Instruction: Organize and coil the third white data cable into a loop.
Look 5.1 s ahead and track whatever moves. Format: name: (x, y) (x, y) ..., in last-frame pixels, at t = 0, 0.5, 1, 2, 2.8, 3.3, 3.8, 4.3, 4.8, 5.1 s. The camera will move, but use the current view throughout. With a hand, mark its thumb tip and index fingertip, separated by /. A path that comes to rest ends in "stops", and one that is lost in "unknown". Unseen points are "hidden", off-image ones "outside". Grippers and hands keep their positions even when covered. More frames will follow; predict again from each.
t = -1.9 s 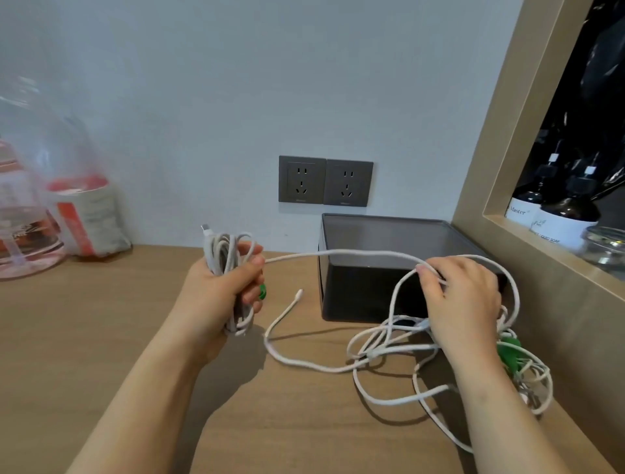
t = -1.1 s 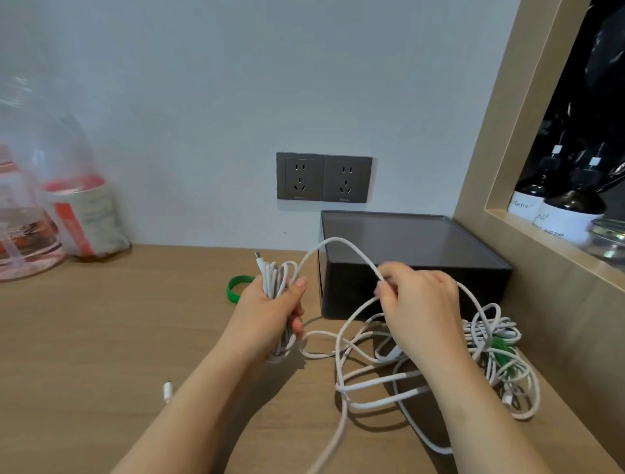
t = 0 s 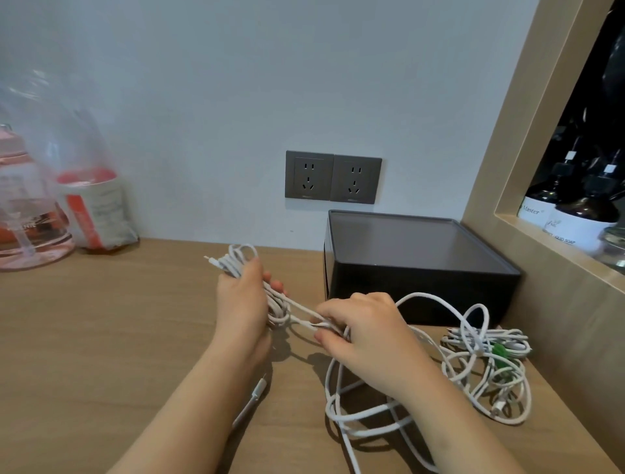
long white data cable: (298, 313) (311, 307) (337, 313) (328, 315) (328, 316) (324, 316) (328, 329) (338, 319) (331, 302) (367, 279)
left hand: (256, 258)/(262, 270) (270, 247)/(271, 262) (345, 330)/(345, 307) (336, 306)/(336, 294) (314, 326)/(330, 311) (331, 317)/(332, 313) (327, 354)/(318, 328) (360, 322)/(350, 275) (284, 282)/(292, 282) (295, 289)/(286, 317)
right hand: (307, 320)/(299, 321) (342, 298)/(367, 254) (337, 311)/(332, 282) (334, 286)/(333, 290) (347, 287)/(318, 285) (328, 311)/(318, 281) (317, 330)/(310, 316) (331, 305)/(335, 310) (346, 286)/(350, 290) (401, 252)/(391, 256)

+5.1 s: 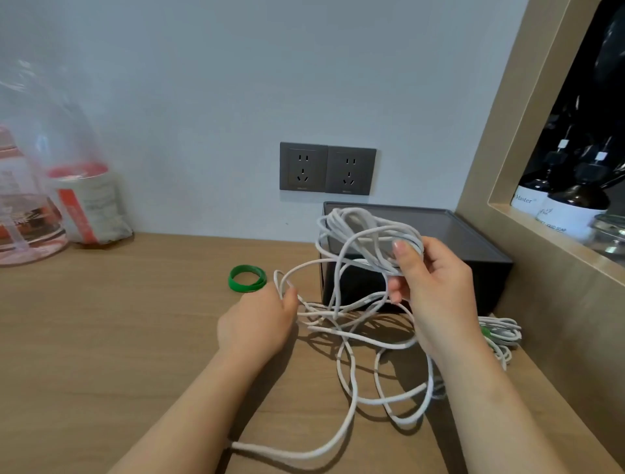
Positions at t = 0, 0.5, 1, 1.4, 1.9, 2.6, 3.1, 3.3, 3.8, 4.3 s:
long white data cable: (361, 269) (344, 293) (337, 289) (287, 273) (294, 294) (290, 304) (315, 299) (319, 300) (322, 306) (322, 331)
left hand: (290, 280)/(282, 307) (360, 317)/(349, 243) (333, 291)/(332, 281) (287, 255)/(292, 257) (268, 237)/(266, 250) (271, 241)/(267, 252) (328, 304)/(319, 280) (329, 322)/(324, 311) (334, 327)/(335, 319) (341, 348)/(343, 326)
right hand: (394, 241)/(384, 245) (344, 278)/(342, 269) (326, 281)/(323, 263) (271, 339)/(274, 321) (353, 304)/(342, 304) (311, 317)/(316, 332) (351, 300)/(354, 303) (341, 289)/(367, 298) (331, 282)/(327, 262) (320, 291)/(315, 294)

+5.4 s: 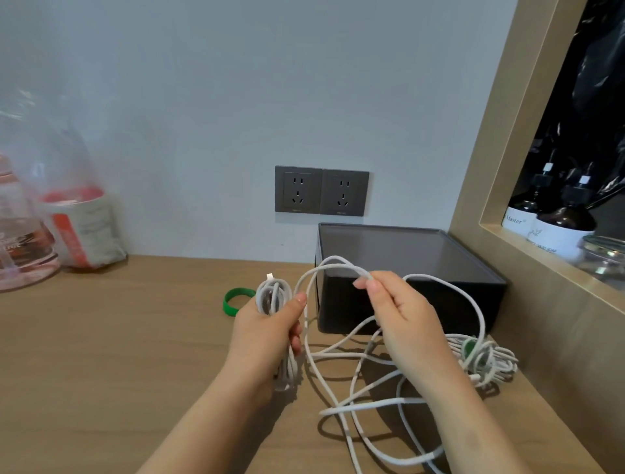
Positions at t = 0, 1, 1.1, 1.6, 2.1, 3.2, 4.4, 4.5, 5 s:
long white data cable: (303, 327) (288, 322) (286, 321) (276, 324) (278, 316) (271, 317) (305, 317) (303, 316) (314, 320)
left hand: (302, 292)/(298, 311) (262, 271)/(260, 274) (260, 270)/(264, 279) (255, 262)/(258, 278) (286, 277)/(293, 273) (305, 283)/(275, 257) (320, 326)/(313, 324) (322, 325)/(313, 317) (325, 322)/(325, 296)
right hand: (368, 275)/(349, 285) (336, 332)/(325, 305) (342, 326)/(334, 296) (349, 308)/(346, 309) (357, 304)/(357, 313) (346, 296)/(336, 298) (304, 326)/(283, 325) (311, 329)/(289, 331) (345, 286)/(342, 253)

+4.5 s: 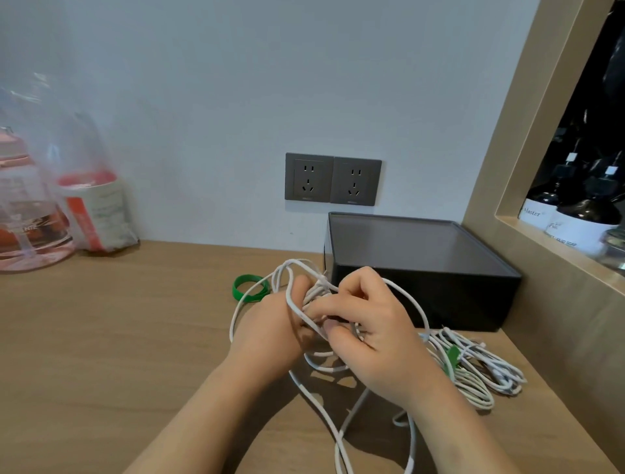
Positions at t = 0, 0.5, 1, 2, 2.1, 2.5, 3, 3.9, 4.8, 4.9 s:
long white data cable: (312, 303) (323, 307) (293, 286) (336, 319) (343, 319) (389, 313) (397, 298) (333, 319) (320, 315) (321, 321)
left hand: (330, 313)/(322, 305) (334, 310)/(335, 284) (316, 280)/(300, 263) unknown
right hand: (320, 316)/(298, 317) (355, 274)/(353, 240) (314, 299)/(316, 306) (308, 306)/(327, 291) (315, 301)/(334, 294) (410, 266)/(422, 276) (424, 254)/(436, 264) (316, 302)/(329, 275) (329, 289)/(326, 281) (329, 290)/(324, 281)

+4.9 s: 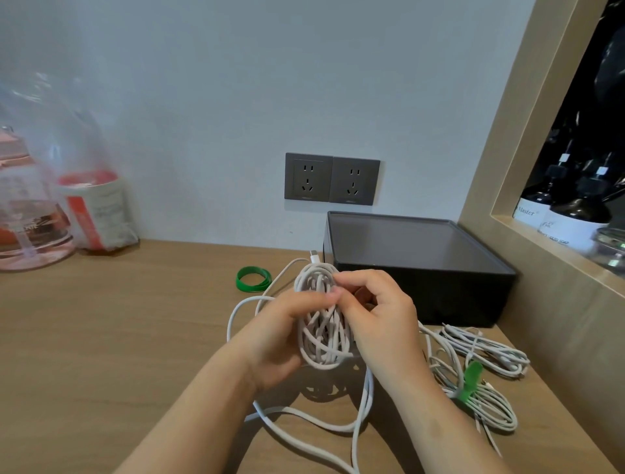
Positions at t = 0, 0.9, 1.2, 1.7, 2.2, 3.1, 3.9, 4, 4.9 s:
long white data cable: (322, 318) (283, 297) (267, 303) (270, 313) (278, 314) (284, 318) (282, 310) (296, 311) (317, 316)
left hand: (353, 309)/(357, 294) (298, 265)/(303, 265) (256, 241)/(262, 253) (267, 248)/(259, 272) (230, 236)/(232, 258) (204, 234)/(208, 255) (301, 272)/(284, 270) (327, 290)/(312, 275) (337, 300)/(342, 300)
right hand: (330, 287)/(326, 278) (301, 310)/(305, 294) (336, 349)/(334, 334) (339, 331)/(339, 333) (349, 319)/(350, 353) (342, 338)/(347, 357) (337, 301)/(353, 318) (323, 300)/(337, 312) (352, 275)/(343, 297)

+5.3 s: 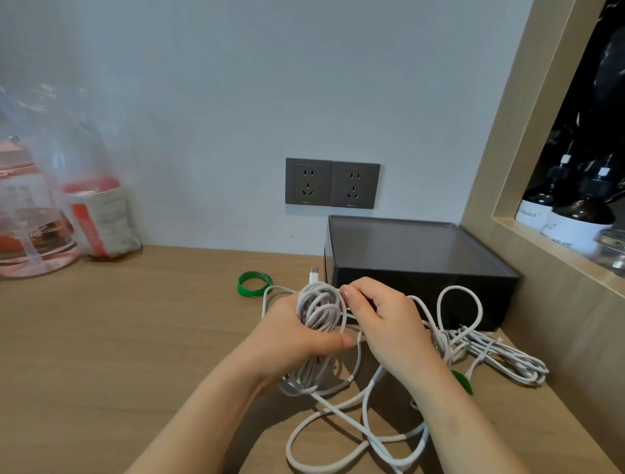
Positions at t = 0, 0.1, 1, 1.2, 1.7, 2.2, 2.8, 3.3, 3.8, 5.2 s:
long white data cable: (320, 327) (321, 328) (322, 218) (328, 184) (332, 176) (340, 220) (329, 293) (329, 302) (289, 276) (328, 261)
coiled white cable with green tie: (461, 383) (461, 383) (404, 371) (410, 369) (376, 368) stops
left hand: (355, 339)/(347, 313) (350, 335)/(344, 312) (334, 159)/(334, 161) (349, 112)/(346, 112) (342, 125)/(334, 124) (354, 160)/(338, 166) (294, 197)/(312, 234) (321, 251)/(325, 256) (248, 181)/(257, 203) (340, 251)/(337, 238)
right hand: (343, 286)/(333, 298) (345, 284)/(334, 294) (384, 294)/(388, 285) (399, 244)/(403, 260) (500, 107)/(489, 127) (466, 148)/(449, 139) (391, 258)/(355, 236) (350, 328)/(328, 306) (435, 314)/(459, 349) (392, 205)/(383, 218)

